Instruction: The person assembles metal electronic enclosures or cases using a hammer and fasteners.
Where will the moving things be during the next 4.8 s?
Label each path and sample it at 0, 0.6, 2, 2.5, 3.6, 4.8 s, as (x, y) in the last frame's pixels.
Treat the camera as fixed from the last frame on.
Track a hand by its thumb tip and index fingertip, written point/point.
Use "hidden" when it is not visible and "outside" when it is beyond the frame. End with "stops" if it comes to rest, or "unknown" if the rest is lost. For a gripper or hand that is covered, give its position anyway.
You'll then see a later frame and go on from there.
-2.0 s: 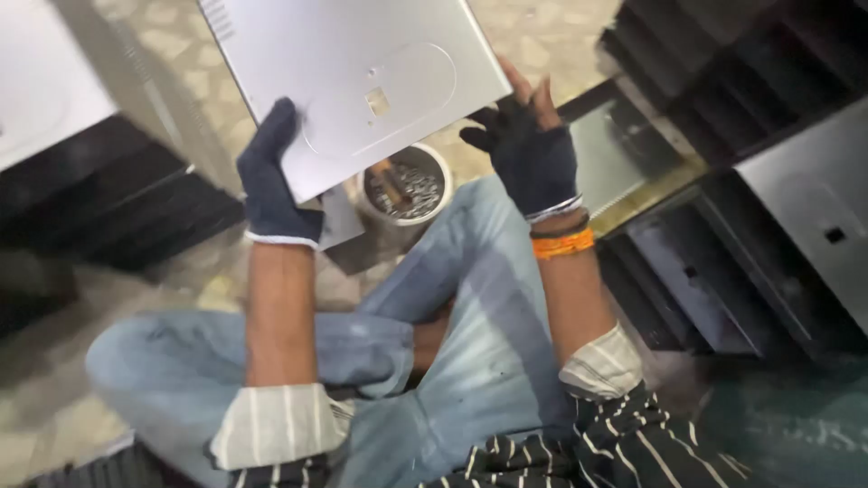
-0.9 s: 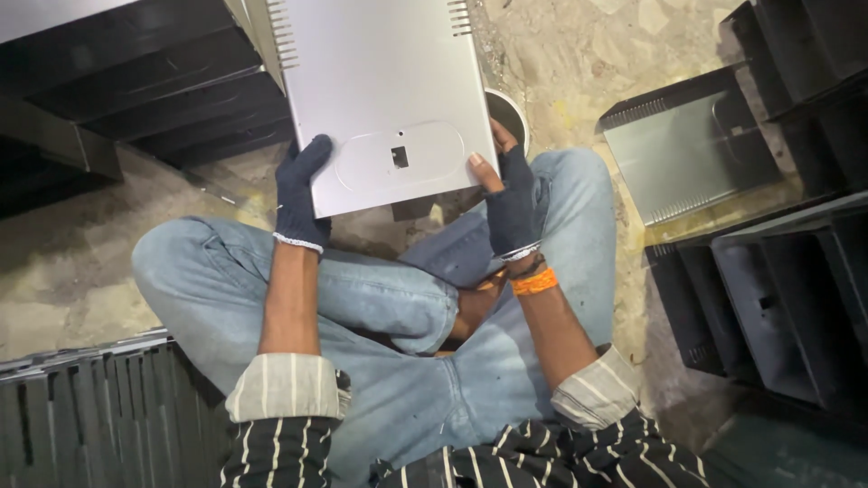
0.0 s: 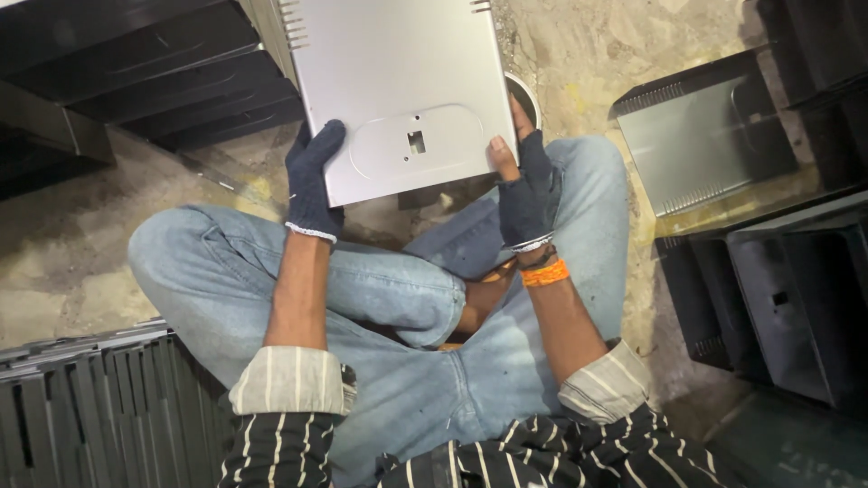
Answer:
vented silver metal cover: (400, 81) (404, 79) (395, 75) (402, 78) (404, 67) (407, 63)
right hand: (496, 144)/(512, 100) (499, 145)/(517, 101) (493, 141)/(506, 101) (496, 137)/(508, 96) (500, 134)/(508, 98) (503, 92)/(510, 91)

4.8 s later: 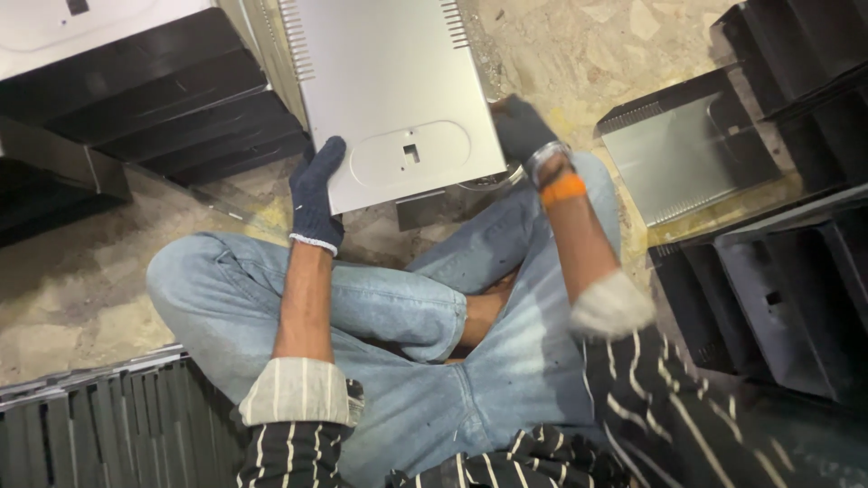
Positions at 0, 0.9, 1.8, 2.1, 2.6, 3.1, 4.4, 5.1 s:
wooden-handled hammer: hidden (549, 133) (481, 181) (479, 180) (484, 178) (482, 183) (472, 240) (475, 216)
right hand: (485, 109)/(492, 108) (515, 147)/(531, 131) (456, 206)/(478, 174) (452, 202)/(478, 169) (456, 197)/(483, 169) (455, 200)/(476, 185) (464, 231)/(483, 203) (450, 233)/(465, 210)

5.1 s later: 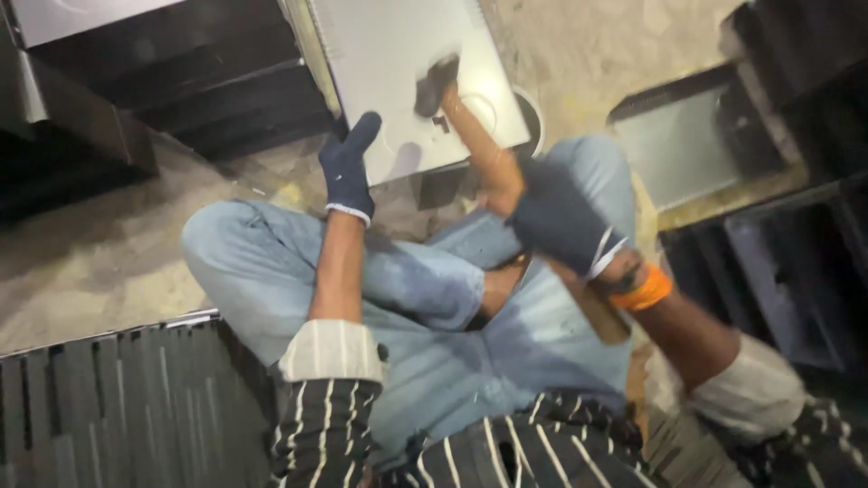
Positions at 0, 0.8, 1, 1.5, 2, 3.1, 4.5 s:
vented silver metal cover: (418, 65) (412, 66) (416, 67) (415, 69) (404, 66) outside outside
wooden-handled hammer: (505, 187) (660, 52) (562, 89) (537, 54) (500, 71) (485, 71) (485, 71)
left hand: (368, 125)/(363, 114) (369, 123)/(362, 108) (372, 124)/(364, 110) (370, 128)/(363, 115) (363, 125)/(355, 111) outside outside
right hand: (481, 201)/(494, 182) (555, 109)/(573, 95) (510, 162)/(530, 143) (511, 52)/(529, 27) (501, 83)/(509, 67) (231, 50)/(174, 6) outside

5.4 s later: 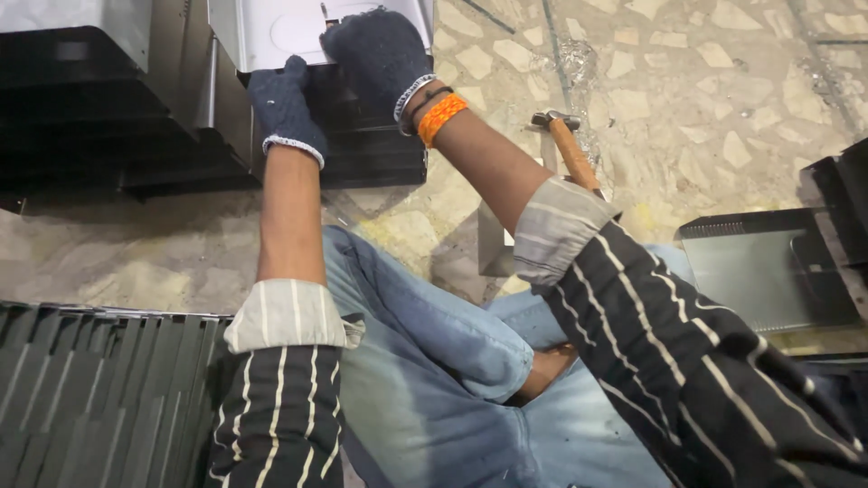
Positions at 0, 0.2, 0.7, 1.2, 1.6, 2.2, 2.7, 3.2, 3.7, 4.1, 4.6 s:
vented silver metal cover: (312, 20) (312, 22) (338, 53) stops
vented silver metal cover: (762, 274) (762, 274) (762, 274) (762, 274) (762, 274) (762, 274) (762, 274) (762, 274) (762, 274) (838, 288) outside
left hand: (299, 60)/(298, 52) (306, 64)/(305, 55) (470, 170)/(470, 162) (490, 204)/(491, 191) (483, 197)/(483, 183) (492, 199)/(488, 184) (492, 201)/(484, 189) (492, 201)/(486, 186) (680, 188)/(684, 168) (846, 286)/(841, 271) (833, 285)/(805, 276)
right hand: (341, 61)/(343, 54) (350, 66)/(342, 47) (557, 183)/(562, 180) (550, 233)/(551, 224) (562, 219)/(561, 215) (537, 232)/(532, 221) (556, 213)/(564, 209) (558, 208)/(556, 191) (759, 241)/(766, 238) (794, 322)/outside outside

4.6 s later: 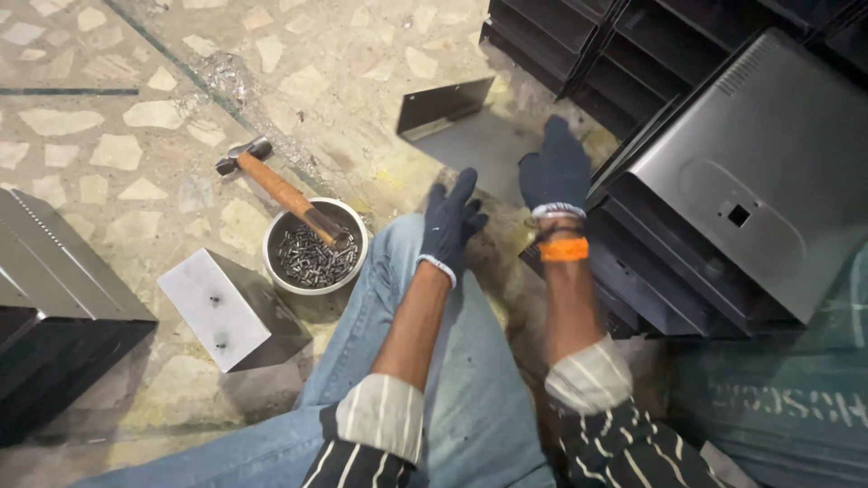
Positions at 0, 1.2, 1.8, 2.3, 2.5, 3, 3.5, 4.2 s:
vented silver metal cover: (481, 138) (412, 130) (356, 61) (397, 50) (393, 84) (255, 164) (127, 253) (135, 300)
left hand: (469, 179)/(459, 177) (265, 115)/(310, 65) (342, 130)/(379, 100) (220, 163)/(267, 107) (279, 139)/(278, 127) (131, 211)/(169, 185) (89, 319)/(110, 294) (117, 365)/(123, 342)
right hand: (535, 153)/(550, 124) (434, 226)/(449, 210) (392, 198)/(409, 183) (400, 141)/(429, 129) (429, 79)/(447, 67) (403, 47)/(348, 68) (270, 266)/(261, 220) (263, 297)/(260, 255)

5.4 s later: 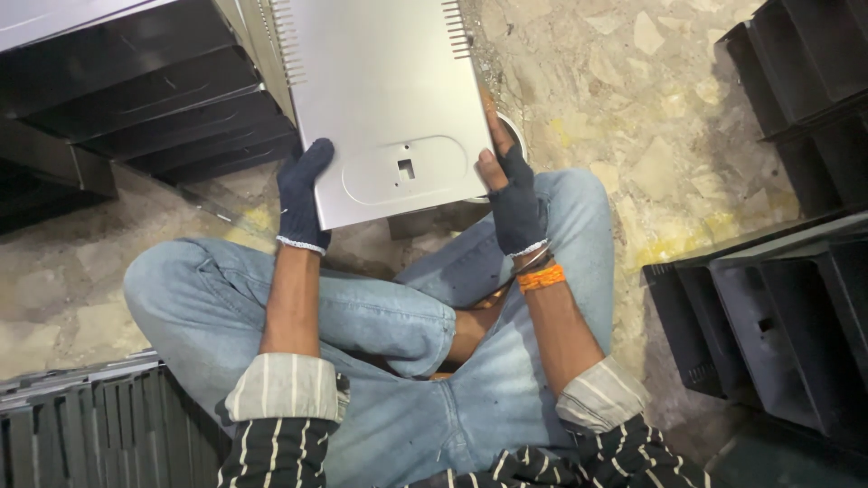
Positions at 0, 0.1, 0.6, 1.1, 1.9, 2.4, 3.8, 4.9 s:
wooden-handled hammer: (488, 103) (488, 103) (488, 103) (488, 103) (495, 79) (527, 167) (481, 229) (475, 258)
right hand: (483, 157)/(489, 121) (483, 155)/(488, 117) (487, 155)/(492, 117) (486, 153)/(493, 113) (498, 113)/(508, 108) (493, 194)/(518, 171) (456, 241)/(475, 224) (461, 269)/(481, 239)

